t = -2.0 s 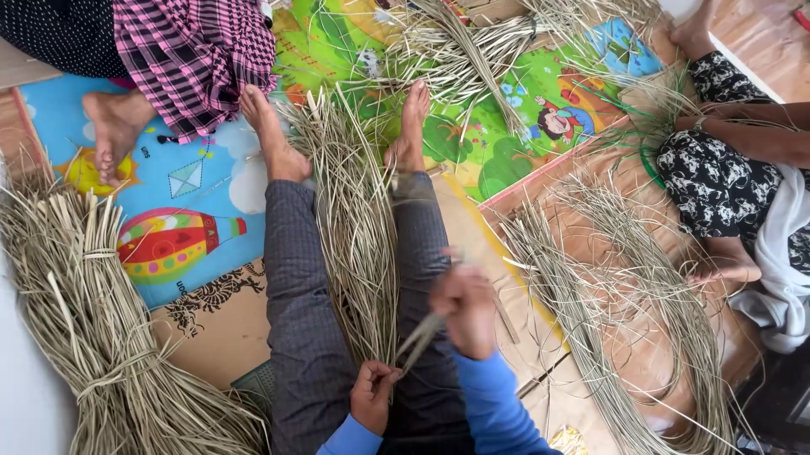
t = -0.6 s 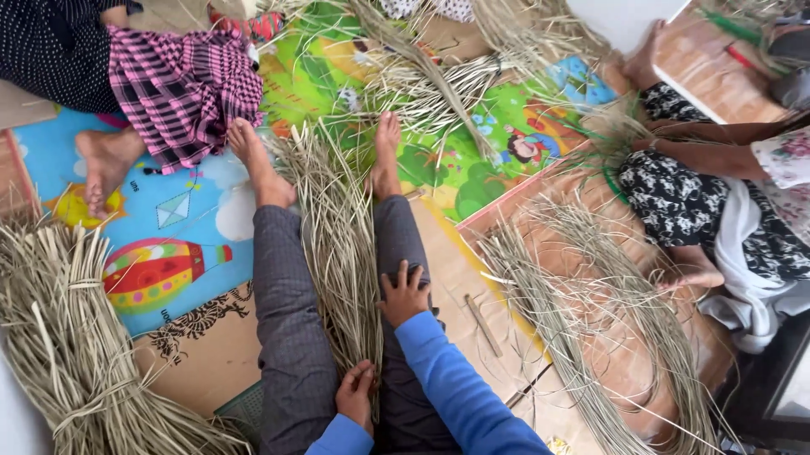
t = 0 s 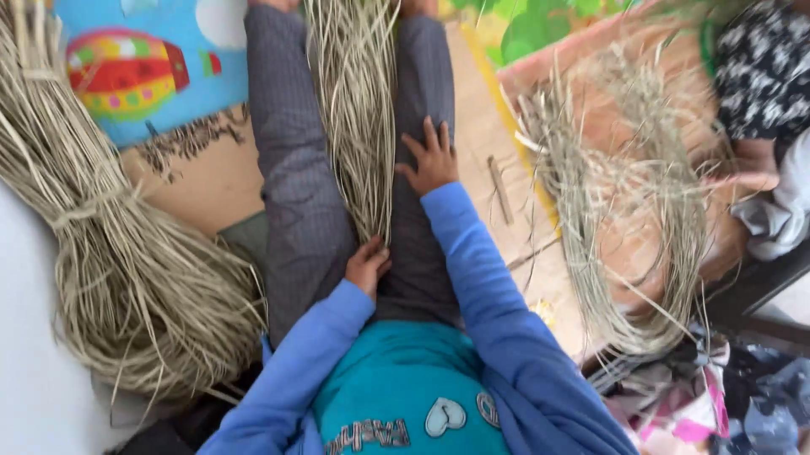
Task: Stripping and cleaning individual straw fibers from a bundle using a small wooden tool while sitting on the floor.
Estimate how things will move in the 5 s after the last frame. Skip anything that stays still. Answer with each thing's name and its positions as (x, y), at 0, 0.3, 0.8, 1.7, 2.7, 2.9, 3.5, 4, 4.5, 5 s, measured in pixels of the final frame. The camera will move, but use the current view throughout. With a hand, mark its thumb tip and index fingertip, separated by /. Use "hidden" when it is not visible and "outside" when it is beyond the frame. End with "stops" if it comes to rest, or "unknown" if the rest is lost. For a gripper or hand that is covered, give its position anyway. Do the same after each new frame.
left hand: (386, 252)/(377, 238) (376, 261)/(365, 243) (374, 255)/(366, 222) (453, 261)/(461, 244) (468, 218)/(473, 211) (467, 219)/(469, 211) (466, 222)/(476, 212) (479, 217)/(478, 209) (475, 158)/(475, 159) (496, 146)/(493, 144)
right hand: (396, 170)/(403, 137) (404, 165)/(414, 131) (432, 190)/(449, 158) (518, 147)/(523, 132) (555, 222)/(578, 215) (593, 214)/(602, 222) (614, 121)/(622, 114) (521, 164)/(525, 158) (537, 221)/(554, 205) (535, 220)/(558, 209)

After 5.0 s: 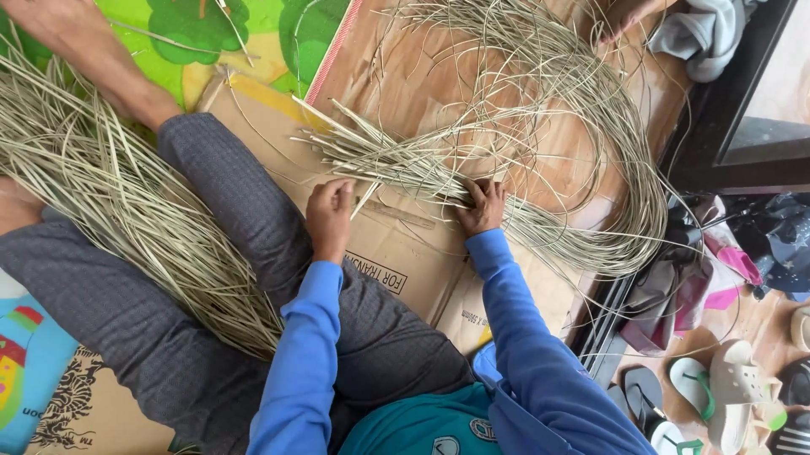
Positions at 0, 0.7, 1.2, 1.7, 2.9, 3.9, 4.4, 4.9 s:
loose U-shaped bundle of straw fibers: (500, 210) (518, 214) (503, 202) stops
few long pale straw strands: hidden hidden hidden hidden (365, 169) (376, 249) (245, 335) (264, 319)
left hand: (352, 186)/(351, 183) (360, 197)/(357, 195) (371, 232)/(372, 232) (373, 236)/(373, 237) (356, 194)/(354, 176) (268, 301)/(283, 299) outside unknown
right hand: (448, 202)/(461, 180) (449, 216)/(471, 176) (428, 195)/(429, 189) (398, 164)/(407, 155) (405, 213)/(404, 210) (463, 200)/(466, 173) (468, 198)/(472, 166) (494, 233)/(502, 173)

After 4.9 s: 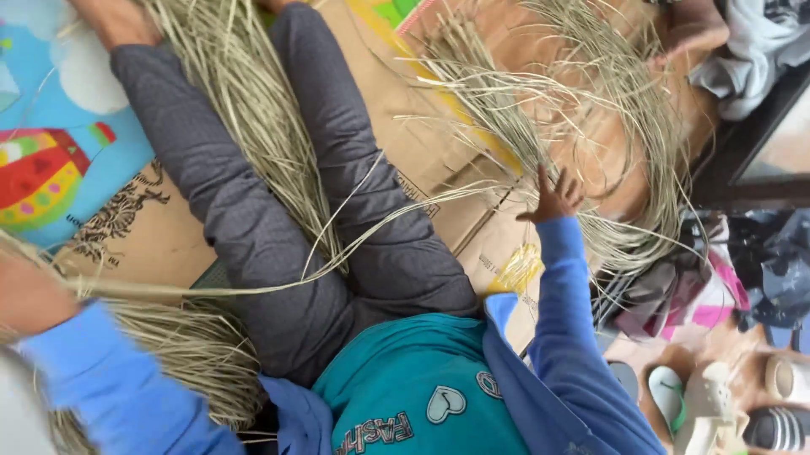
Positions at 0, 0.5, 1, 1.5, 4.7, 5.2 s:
few long pale straw strands: (291, 228) (319, 211) (169, 313) (105, 255) (113, 212) (129, 193)
right hand: (515, 220)/(537, 164) (434, 231)/(418, 212) (498, 192)/(495, 179) (492, 206)/(499, 184) (393, 228)/(388, 198) (640, 192)/(642, 170)

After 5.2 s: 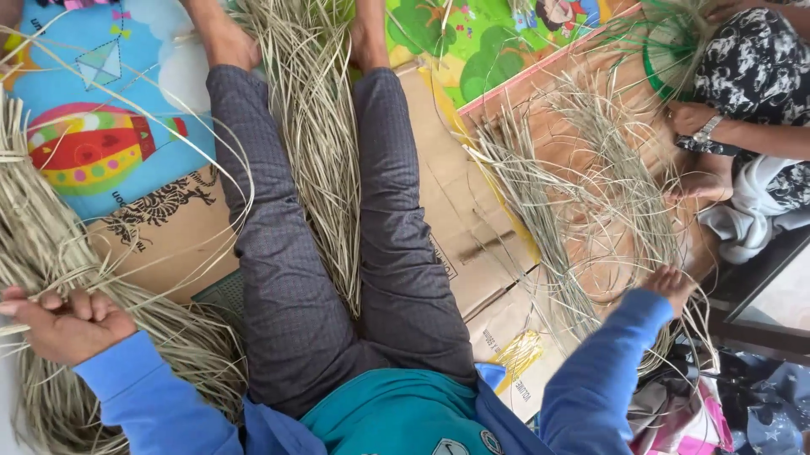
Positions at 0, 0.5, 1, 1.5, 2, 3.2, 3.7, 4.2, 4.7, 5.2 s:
small flat wooden stick tool: (487, 245) (487, 245) (477, 266) (468, 284) (457, 280) (410, 294) (425, 319) (442, 292) (473, 269) (473, 274)
few long pale straw strands: (221, 171) (319, 146) (399, 126) (321, 161) (435, 262) (395, 256) (388, 254) (376, 239) (372, 226) (393, 229)
left hand: (2, 308)/(10, 292) (286, 122)/(299, 121) (408, 276)/(404, 276) (355, 249)/(358, 242) (439, 287)/(437, 286) (395, 290)/(393, 286) (396, 292)/(398, 287) (381, 272)/(386, 275) (374, 268)/(378, 264) (373, 258)/(377, 275)
right hand: (654, 290)/(656, 271) (489, 254)/(487, 245) (473, 266)/(474, 263) (456, 292)/(464, 274) (455, 284)/(452, 267) (400, 296)/(400, 294) (411, 299)/(408, 299) (434, 276)/(432, 276) (472, 251)/(464, 252) (471, 252)/(449, 256)

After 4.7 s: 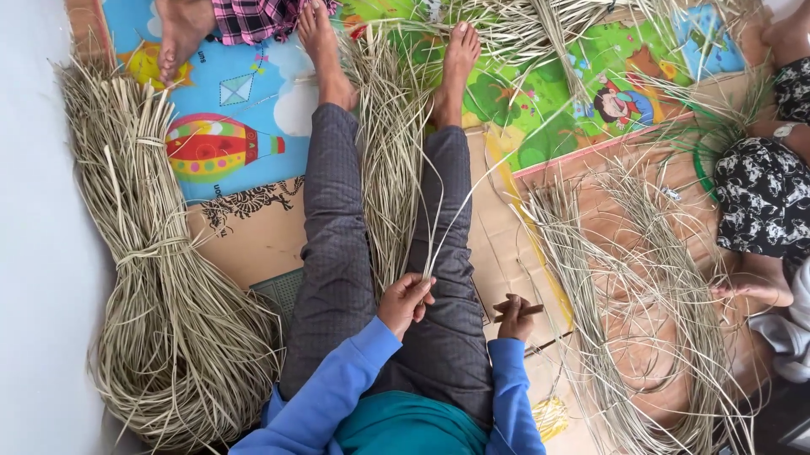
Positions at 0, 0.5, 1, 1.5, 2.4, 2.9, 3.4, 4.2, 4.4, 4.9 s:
small flat wooden stick tool: (518, 312) (521, 303) (482, 275) (461, 282) (488, 260) (547, 270) (443, 289) (441, 263) (481, 263) (566, 281)
few long pale straw strands: (434, 246) (452, 252) (455, 272) (444, 262) (451, 304) (436, 313) (420, 312) (435, 303) (447, 313) (449, 306)
left hand: (428, 284)/(432, 282) (430, 274)/(429, 290) (431, 284)/(435, 297) (443, 298)/(447, 302) (423, 320)/(424, 340) (394, 308)/(389, 332) (403, 308)/(399, 331) (431, 305)/(408, 327) (424, 320)/(411, 345) (405, 307)/(390, 333)
right hand: (520, 296)/(512, 296) (522, 284)/(500, 285) (462, 267)/(457, 269) (449, 275)/(457, 285) (482, 247)/(492, 271) (550, 249)/(528, 261) (437, 267)/(411, 275) (431, 258)/(450, 279) (477, 250)/(488, 271) (560, 261)/(563, 268)

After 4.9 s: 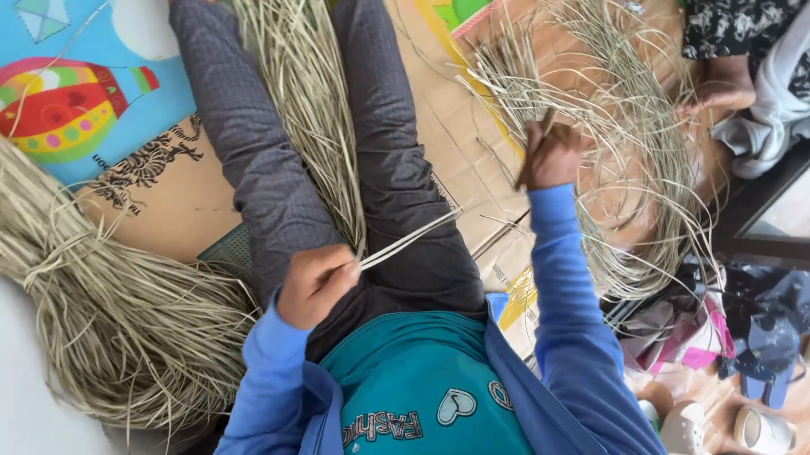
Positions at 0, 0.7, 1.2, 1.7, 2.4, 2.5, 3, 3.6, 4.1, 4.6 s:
small flat wooden stick tool: (534, 149) (366, 219) (520, 130) (593, 158) (392, 214) (399, 208) (414, 193) (422, 161) (507, 140) (401, 216)
few long pale straw strands: (408, 240) (377, 250) (396, 256) (406, 223) (373, 224) (377, 221) (395, 217) (401, 228) (408, 230) (395, 243)
left hand: (355, 259)/(345, 291) (371, 249)/(350, 280) (318, 302)/(296, 320) (356, 241)/(339, 265) (375, 230)/(363, 258) (376, 230)/(367, 255) (395, 221)/(394, 246) (387, 255)/(382, 286) (364, 262)/(354, 291) (396, 241)/(378, 273)
right hand: (526, 128)/(530, 134) (348, 223)/(382, 222) (518, 113)/(530, 140) (620, 128)/(577, 135) (368, 212)/(392, 213) (373, 206)/(397, 210) (395, 192)/(411, 205) (406, 145)/(427, 168) (498, 117)/(493, 122) (378, 213)/(404, 218)

